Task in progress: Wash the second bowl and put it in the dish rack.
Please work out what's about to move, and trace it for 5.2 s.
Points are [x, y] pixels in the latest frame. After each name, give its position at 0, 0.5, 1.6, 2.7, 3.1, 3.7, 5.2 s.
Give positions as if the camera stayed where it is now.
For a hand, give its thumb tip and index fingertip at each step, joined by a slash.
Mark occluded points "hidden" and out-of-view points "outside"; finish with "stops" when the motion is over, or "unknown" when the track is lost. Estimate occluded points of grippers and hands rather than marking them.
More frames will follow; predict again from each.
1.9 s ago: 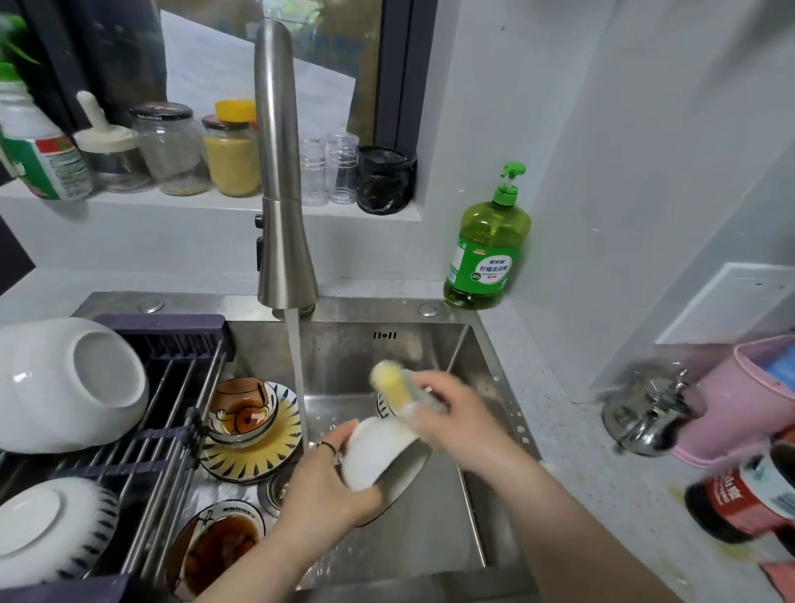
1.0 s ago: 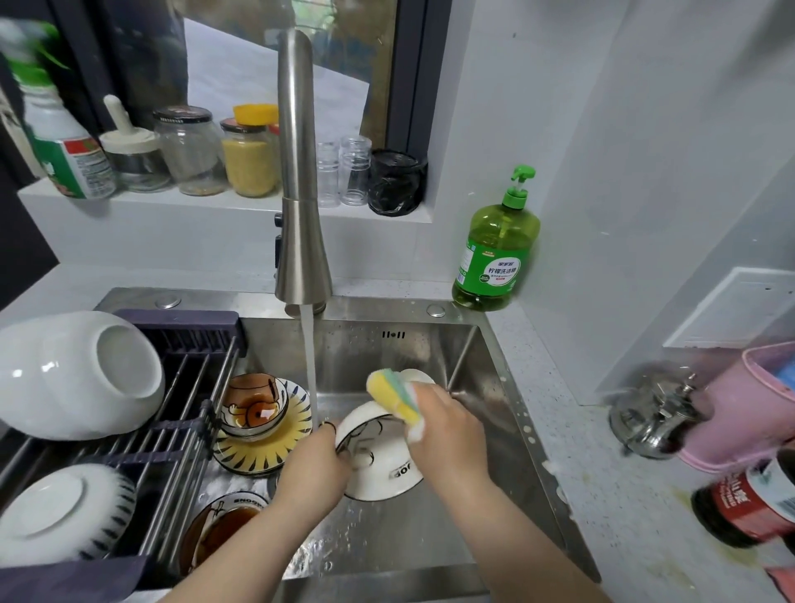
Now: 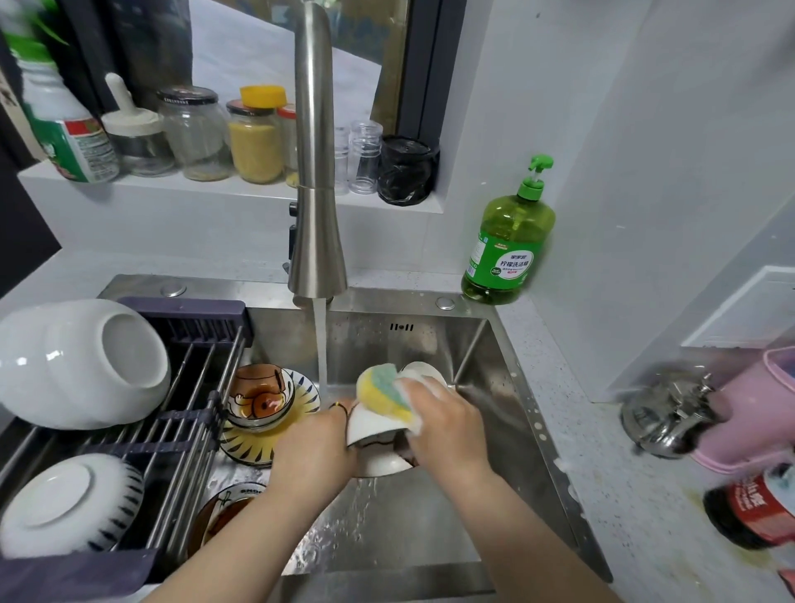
white cartoon bowl with dark rim: [380, 438] [388, 415] [390, 443] [414, 433] [411, 438] [356, 422] [330, 406]
yellow and green sponge: [386, 393] [437, 384] [411, 370] [563, 420] [567, 423] [575, 431] [575, 431]
left hand: [344, 422]/[354, 391] [364, 441]/[366, 441] [369, 463]/[398, 426] [423, 464]/[419, 438] [431, 466]/[418, 458] [342, 513]/[326, 506] [299, 440]/[309, 431]
right hand: [412, 432]/[393, 380] [436, 421]/[437, 384] [409, 371]/[396, 369] [559, 408]/[564, 410] [574, 412]/[589, 399] [392, 444]/[381, 447] [348, 446]/[336, 448]

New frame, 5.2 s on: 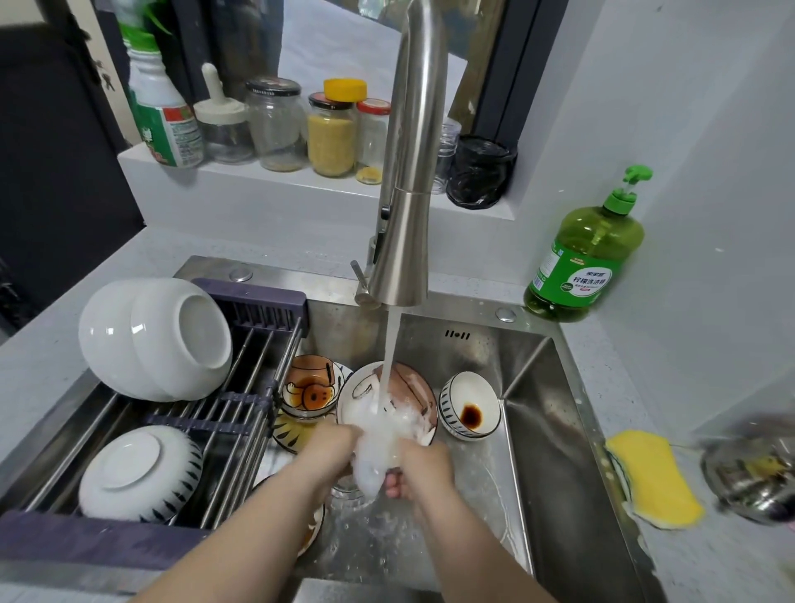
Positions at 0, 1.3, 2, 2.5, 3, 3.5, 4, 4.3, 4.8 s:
white cartoon bowl with dark rim: [386, 412] [391, 435] [403, 430] [390, 415] [376, 405] [386, 405] [409, 389] [417, 388] [410, 413]
left hand: [353, 443]/[363, 434] [352, 460]/[357, 437] [398, 457]/[388, 399] [400, 439]/[392, 429] [376, 395]/[380, 387] [376, 391]/[392, 381] [407, 392]/[399, 344] [401, 328]/[416, 343] [432, 365]/[426, 346]
right hand: [402, 455]/[390, 457] [415, 453]/[405, 443] [435, 441]/[423, 429] [423, 375]/[416, 386] [387, 345]/[372, 375] [396, 350]/[386, 365] [442, 379]/[420, 377] [446, 376]/[437, 376] [432, 380]/[423, 391]

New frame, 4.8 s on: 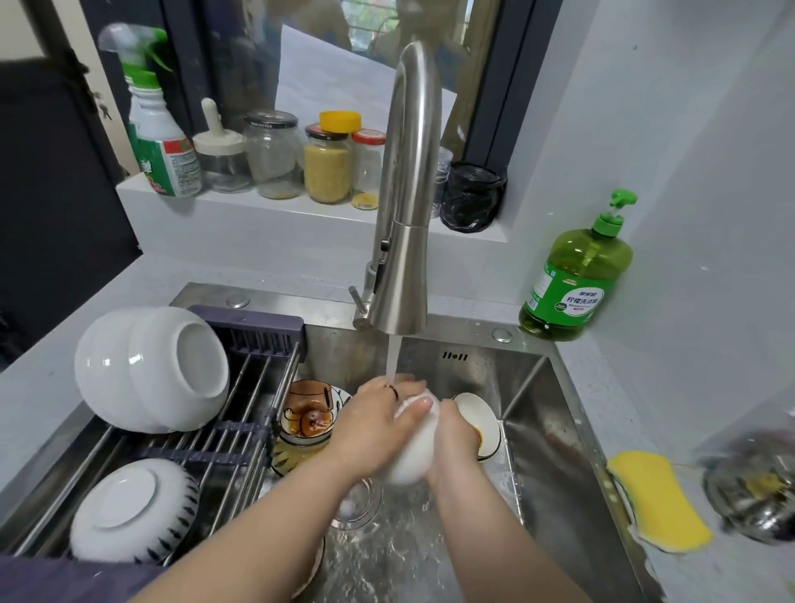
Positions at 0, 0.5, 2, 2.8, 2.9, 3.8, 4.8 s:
white cartoon bowl with dark rim: [411, 439] [403, 427] [374, 427] [367, 414] [362, 420] [355, 453] [310, 445]
left hand: [433, 391]/[425, 370] [395, 384]/[392, 362] [336, 393]/[347, 401] [358, 438]/[367, 431] [365, 468]/[374, 455] [321, 476]/[339, 456] [308, 484]/[306, 404]
right hand: [432, 404]/[423, 416] [431, 397]/[422, 406] [417, 400]/[402, 408] [396, 437]/[391, 384] [393, 442]/[383, 396] [378, 462]/[370, 468] [352, 460]/[339, 437]

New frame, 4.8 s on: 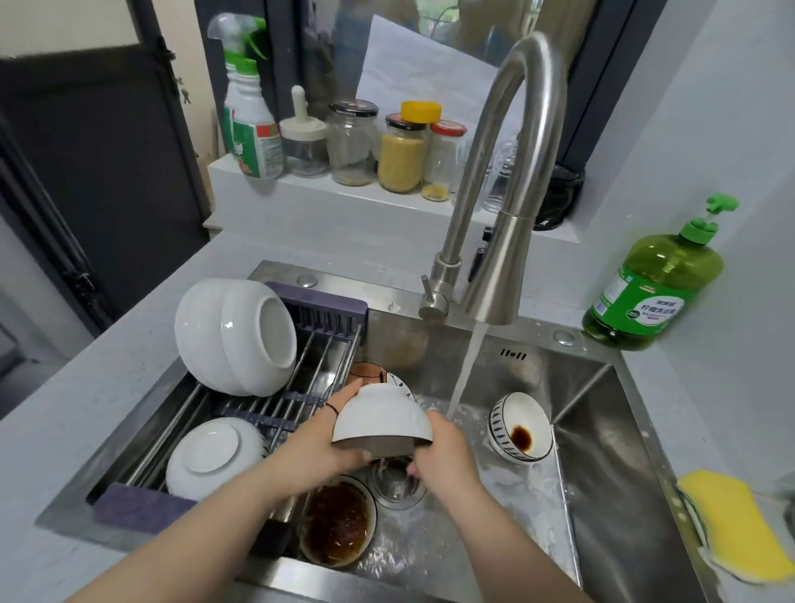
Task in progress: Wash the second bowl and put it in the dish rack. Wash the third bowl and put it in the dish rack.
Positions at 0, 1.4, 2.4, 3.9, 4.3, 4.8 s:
white cartoon bowl with dark rim: [381, 421] [217, 452] [211, 455] stops
white Snoopy bowl with dark rim: [337, 520] [337, 520] [337, 520] hidden [469, 509] [511, 489]
left hand: [383, 457]/[384, 382] [211, 486]/[204, 397] [342, 448]/[329, 389] [328, 447]/[329, 406] [452, 524]/[430, 434] [494, 497]/[487, 492]
right hand: [416, 441]/[403, 419] [239, 479]/[242, 390] [390, 481]/[389, 493] unknown

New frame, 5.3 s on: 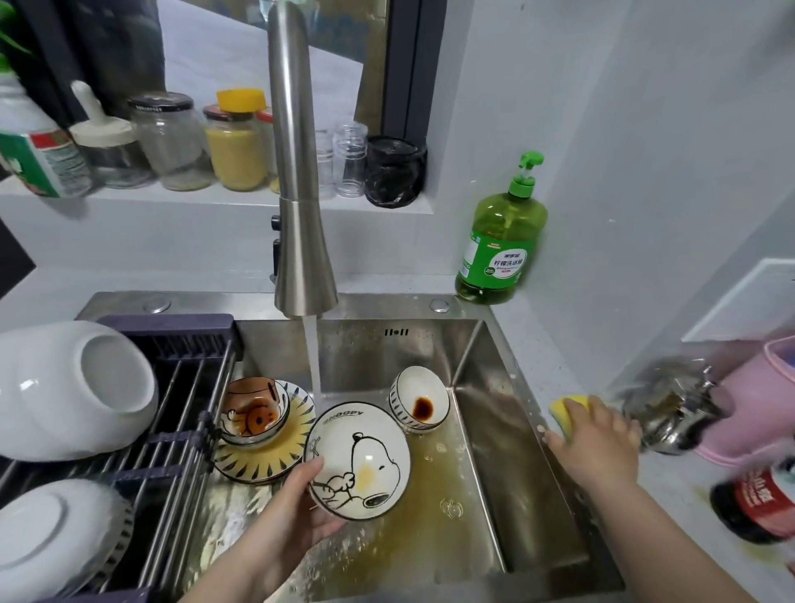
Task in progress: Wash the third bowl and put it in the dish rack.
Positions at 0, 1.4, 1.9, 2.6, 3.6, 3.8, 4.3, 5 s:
white Snoopy bowl with dark rim: [356, 460] [356, 481] [355, 444] [382, 462] [377, 441] [384, 445] [383, 470] [358, 471]
yellow and green sponge: [571, 415] [356, 460] [348, 428] [386, 496] [400, 433] [416, 472] [457, 488] [357, 395]
left hand: [326, 456]/[343, 462] [338, 480]/[355, 489] [343, 453]/[362, 463] [359, 456]/[377, 461] [395, 465]/[366, 430] [423, 486]/[377, 427] [340, 424]/[386, 427] [333, 417]/[336, 454]
right hand: [544, 421]/[565, 393] [365, 477]/[352, 449] [363, 474]/[357, 443] [357, 481]/[354, 481] [380, 398]/[367, 407] [355, 406]/[380, 393] [408, 454]/[375, 432] [357, 424]/[337, 393]

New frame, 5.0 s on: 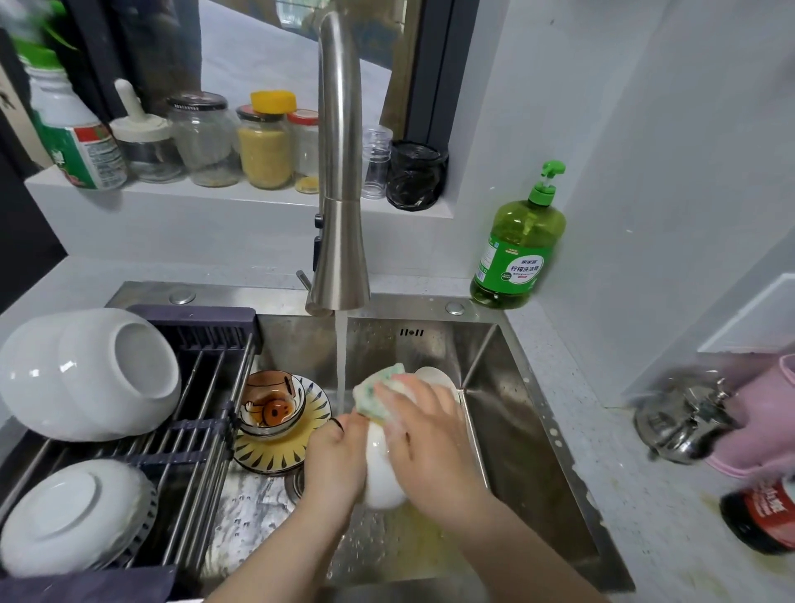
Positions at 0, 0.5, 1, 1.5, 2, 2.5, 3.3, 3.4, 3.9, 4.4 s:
white Snoopy bowl with dark rim: [385, 460] [396, 454] [411, 431] [427, 453] [399, 437] [414, 453] [435, 446] [434, 438] [405, 439] [406, 440]
yellow and green sponge: [380, 390] [397, 390] [464, 419] [438, 388] [422, 404] [431, 377] [479, 416] [485, 410] [539, 426] [583, 439]
left hand: [357, 409]/[362, 444] [370, 415]/[385, 427] [371, 396]/[376, 398] [389, 387]/[399, 421] [356, 383]/[374, 404] [370, 388]/[387, 417] [465, 491]/[441, 441] [448, 465]/[377, 404] [386, 452]/[396, 446] [382, 449]/[395, 443]
right hand: [386, 415]/[363, 386] [396, 424]/[381, 399] [458, 419]/[468, 391] [442, 381]/[419, 369] [424, 417]/[404, 399] [430, 371]/[416, 377] [475, 442]/[450, 411] [477, 432]/[460, 399] [540, 400]/[552, 398] [591, 415]/[600, 404]

